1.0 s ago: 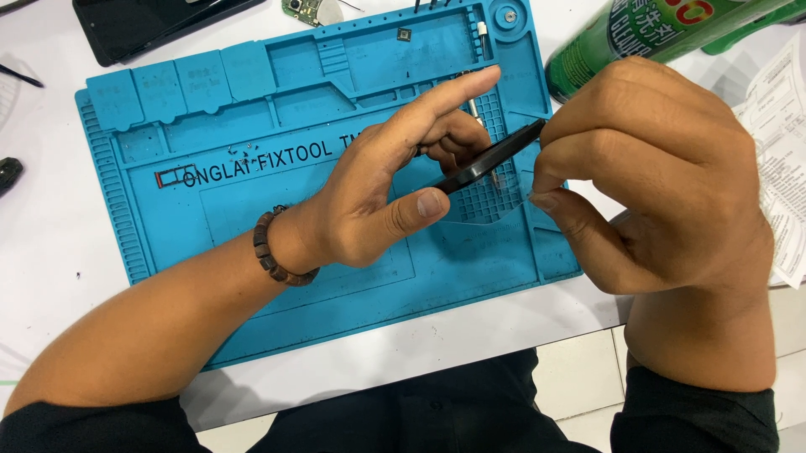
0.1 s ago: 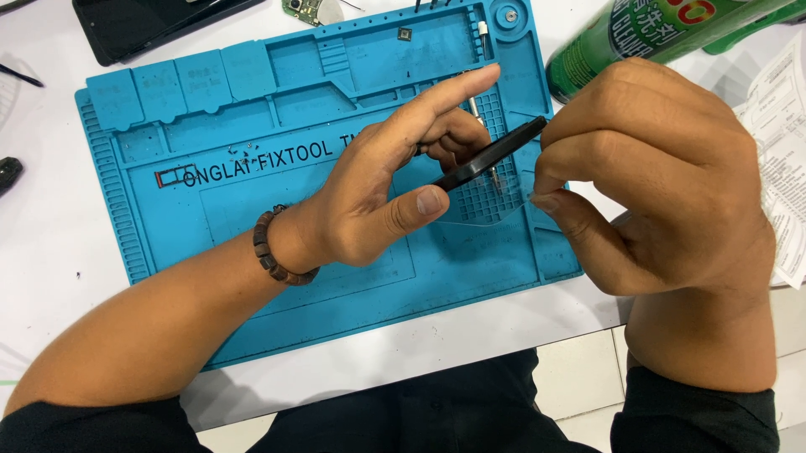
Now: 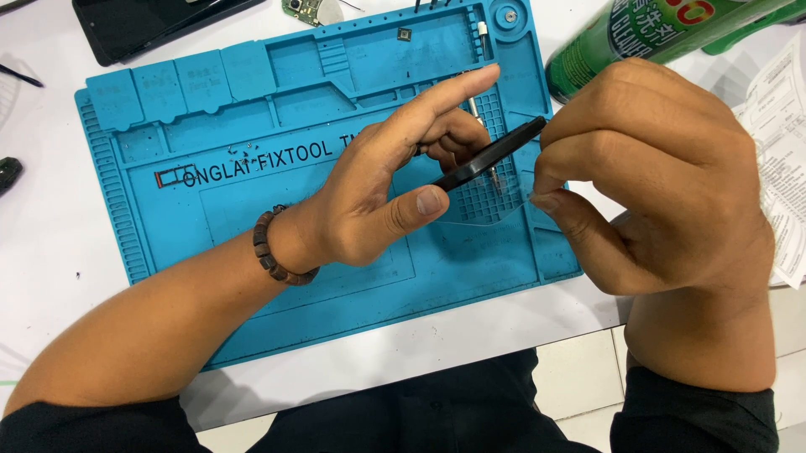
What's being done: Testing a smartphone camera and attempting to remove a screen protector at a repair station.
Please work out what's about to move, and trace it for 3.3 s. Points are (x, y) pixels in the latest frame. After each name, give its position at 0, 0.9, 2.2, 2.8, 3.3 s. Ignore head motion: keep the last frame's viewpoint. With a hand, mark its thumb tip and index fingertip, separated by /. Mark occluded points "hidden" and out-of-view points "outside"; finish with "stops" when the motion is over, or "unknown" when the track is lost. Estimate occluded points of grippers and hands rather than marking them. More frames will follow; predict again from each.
black smartphone: (489, 155) (485, 151) (483, 146) (441, 134) (264, 53)
clear screen protector: (489, 201) (485, 199) (483, 199) (468, 210) (469, 239)
left hand: (440, 195)/(487, 75) (437, 190)/(482, 71) (431, 184)/(479, 66) (409, 151)/(464, 46) outside
right hand: (548, 170)/(551, 185) (545, 170)/(549, 187) (553, 165)/(549, 184) (551, 175)/(545, 194) (530, 293)/(527, 289)

